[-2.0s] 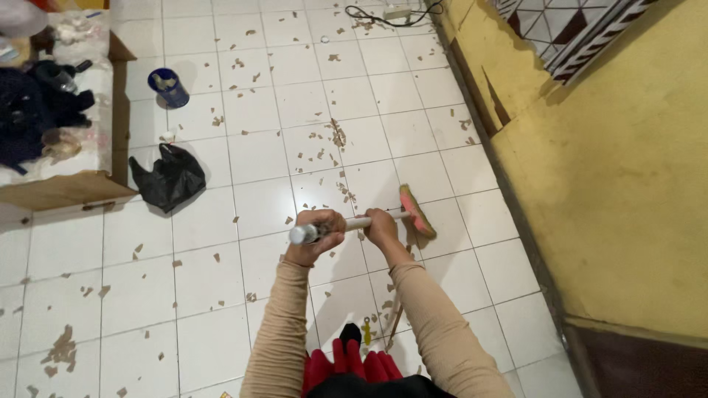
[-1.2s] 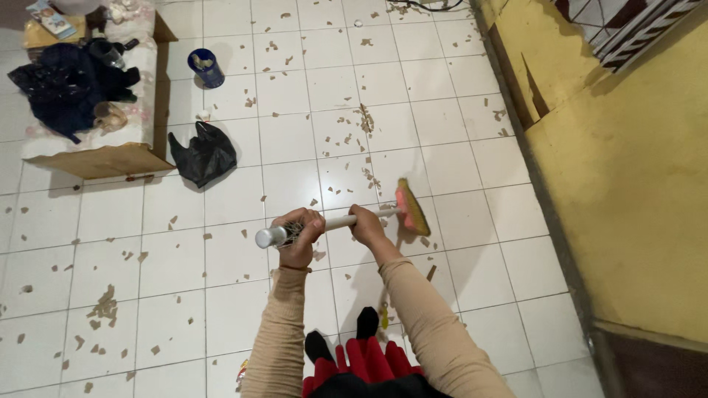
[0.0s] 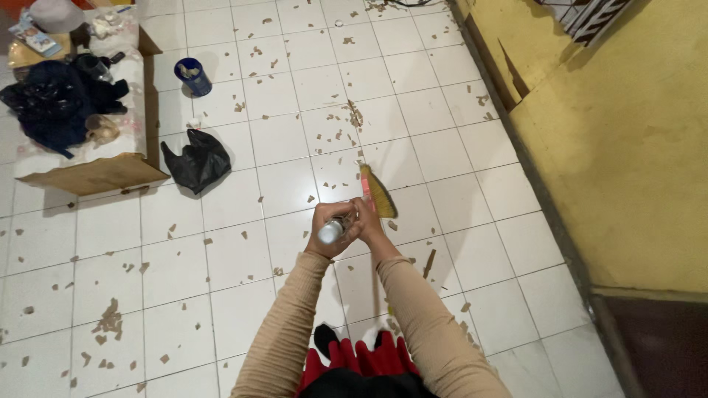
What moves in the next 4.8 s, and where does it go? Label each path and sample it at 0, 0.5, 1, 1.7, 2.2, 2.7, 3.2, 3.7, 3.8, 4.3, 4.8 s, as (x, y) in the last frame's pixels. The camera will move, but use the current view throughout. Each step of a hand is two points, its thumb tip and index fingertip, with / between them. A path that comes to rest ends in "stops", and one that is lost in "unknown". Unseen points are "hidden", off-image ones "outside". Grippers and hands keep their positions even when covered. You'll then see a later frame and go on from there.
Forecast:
broom with white handle and pink head: (363, 206) (398, 187) (433, 214) (411, 230) (382, 264) (422, 285) (473, 295) (453, 311) (446, 314) (400, 334) (429, 359)
left hand: (363, 225)/(347, 225) (348, 213)/(333, 218) (375, 225)/(364, 233) (388, 255)/(376, 263) (351, 308)/(334, 298) (365, 322)/(346, 322) (425, 326)/(413, 330) (426, 369)/(414, 377) (421, 379)/(409, 386) outside outside
right hand: (350, 212)/(350, 205) (363, 199)/(366, 191) (395, 221)/(397, 217) (377, 236)/(379, 229) (354, 259)/(357, 250) (383, 274)/(386, 263) (430, 289)/(430, 283) (412, 304)/(414, 298) (405, 308)/(408, 300) (373, 320)/(375, 313) (392, 336)/(396, 328)

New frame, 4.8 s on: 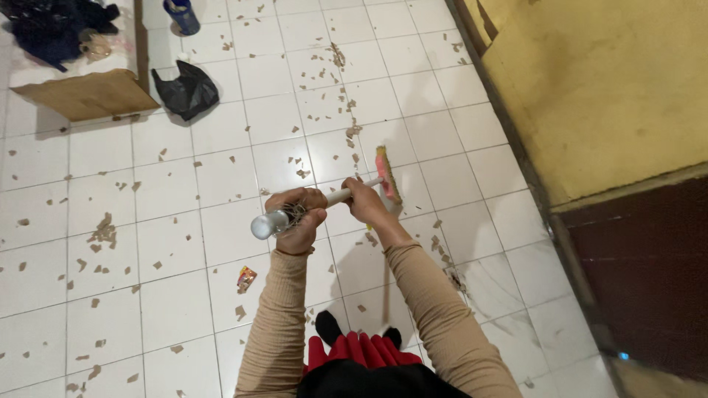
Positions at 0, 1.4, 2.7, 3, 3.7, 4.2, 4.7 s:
broom with white handle and pink head: (365, 186) (421, 248) (453, 277) (468, 300) (447, 316) (380, 318) (403, 343)
left hand: (322, 210)/(307, 189) (402, 290)/(393, 294) (397, 314)/(388, 323) (452, 334)/(444, 337) (426, 387)/(412, 397) outside outside
right hand: (342, 197)/(346, 190) (388, 249)/(387, 246) (414, 270)/(409, 266) (438, 291)/(436, 285) (399, 295)/(405, 298) (351, 299)/(356, 298) (364, 312)/(363, 310)

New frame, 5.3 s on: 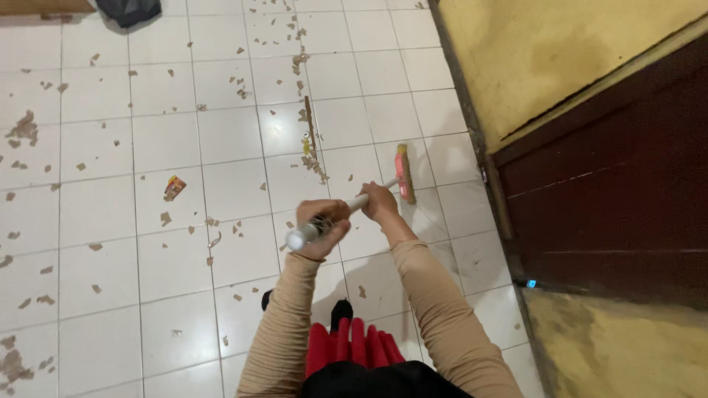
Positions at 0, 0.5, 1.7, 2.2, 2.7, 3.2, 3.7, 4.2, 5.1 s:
broom with white handle and pink head: (384, 187) (370, 185) (325, 202) (403, 219) (399, 221) (361, 223) (317, 254) (379, 272) (416, 321)
dark clump of debris: (390, 204) (390, 204) hidden hidden (321, 207) stops
left hand: (348, 222)/(334, 224) (339, 224)/(322, 224) (264, 268)/(242, 274) (359, 250)/(349, 251) (373, 241)/(367, 243) (367, 274)/(358, 272) (351, 349)/(347, 330) (358, 351)/(347, 356) (430, 392)/outside
right hand: (362, 199)/(362, 198) (346, 196)/(345, 199) (309, 207)/(306, 206) (376, 223)/(374, 221) (377, 221)/(375, 222) (348, 216)/(344, 221) (321, 271)/(321, 242) (359, 253)/(358, 246) (384, 303)/(385, 296)

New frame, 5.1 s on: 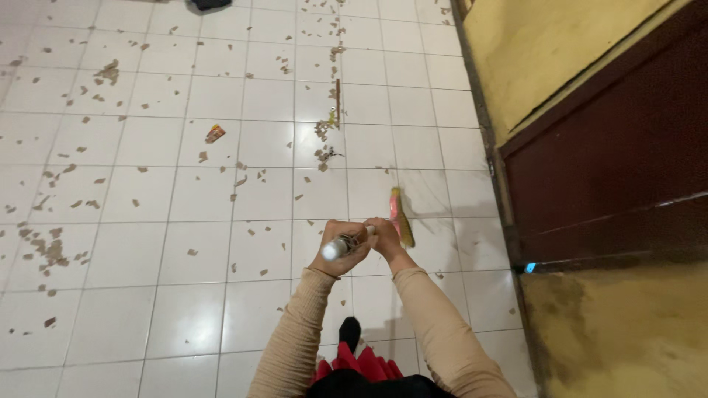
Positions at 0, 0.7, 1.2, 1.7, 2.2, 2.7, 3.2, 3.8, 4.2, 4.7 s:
broom with white handle and pink head: (379, 227) (320, 211) (362, 228) (392, 250) (372, 249) (322, 242) (285, 242) (338, 208) (318, 179) (254, 143)
left hand: (370, 240)/(352, 246) (311, 262)/(298, 256) (312, 244)/(292, 248) (347, 251)/(333, 254) (331, 266)/(322, 268) (301, 287)/(286, 285) (230, 309)/(207, 303) (310, 229)/(297, 230) (298, 186)/(283, 189) (231, 144)/(217, 145)
right hand: (361, 235)/(364, 229) (323, 202)/(318, 202) (349, 226)/(344, 224) (370, 247)/(365, 248) (348, 253)/(342, 249) (311, 245)/(308, 242) (283, 236)/(280, 230) (332, 217)/(330, 212) (304, 193)/(313, 200) (264, 132)/(248, 162)

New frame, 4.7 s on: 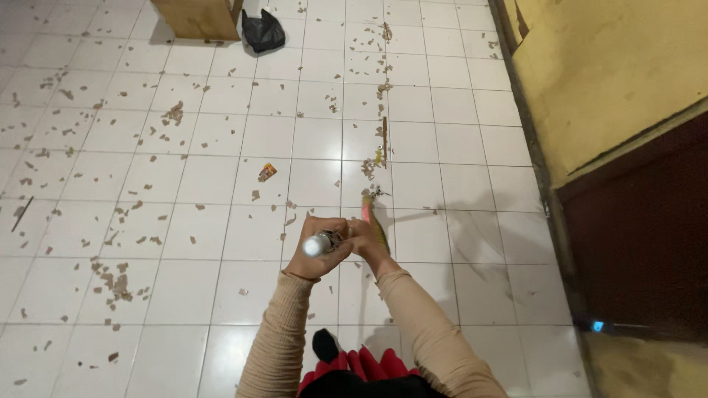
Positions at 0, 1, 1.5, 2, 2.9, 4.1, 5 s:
broom with white handle and pink head: (357, 229) (377, 177) (362, 172) (322, 139) (370, 95) (339, 79) (351, 51)
left hand: (352, 246)/(337, 246) (335, 166)/(332, 169) (334, 150)/(331, 154) (296, 108)/(293, 113) (320, 61)/(311, 62) (305, 31)/(299, 33) (298, 4)/(288, 4)
right hand: (357, 207)/(336, 236) (363, 187)/(359, 189) (354, 184)/(350, 189) (322, 154)/(320, 161) (359, 120)/(357, 117) (340, 106)/(338, 109) (346, 81)/(346, 82)

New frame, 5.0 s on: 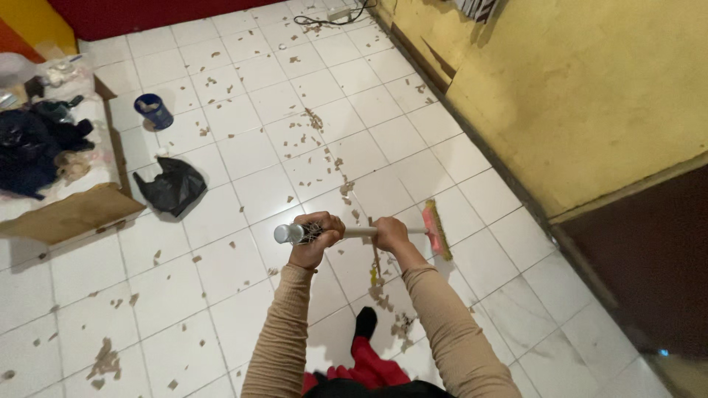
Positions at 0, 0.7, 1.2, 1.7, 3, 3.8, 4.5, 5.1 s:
broom with white handle and pink head: (399, 231) (422, 194) (404, 181) (385, 158) (442, 149) (390, 95) (445, 63) (446, 64)
left hand: (337, 233)/(322, 239) (408, 181)/(399, 184) (384, 156)/(374, 158) (353, 118)/(340, 119) (432, 97)/(424, 96) (370, 20)/(359, 27) (426, 1)/(413, 8) (433, 2)/(429, 3)
right hand: (375, 236)/(374, 235) (408, 203)/(404, 206) (392, 192)/(389, 196) (375, 173)/(372, 175) (428, 166)/(427, 171) (383, 118)/(381, 123) (431, 91)/(425, 94) (432, 91)/(428, 95)

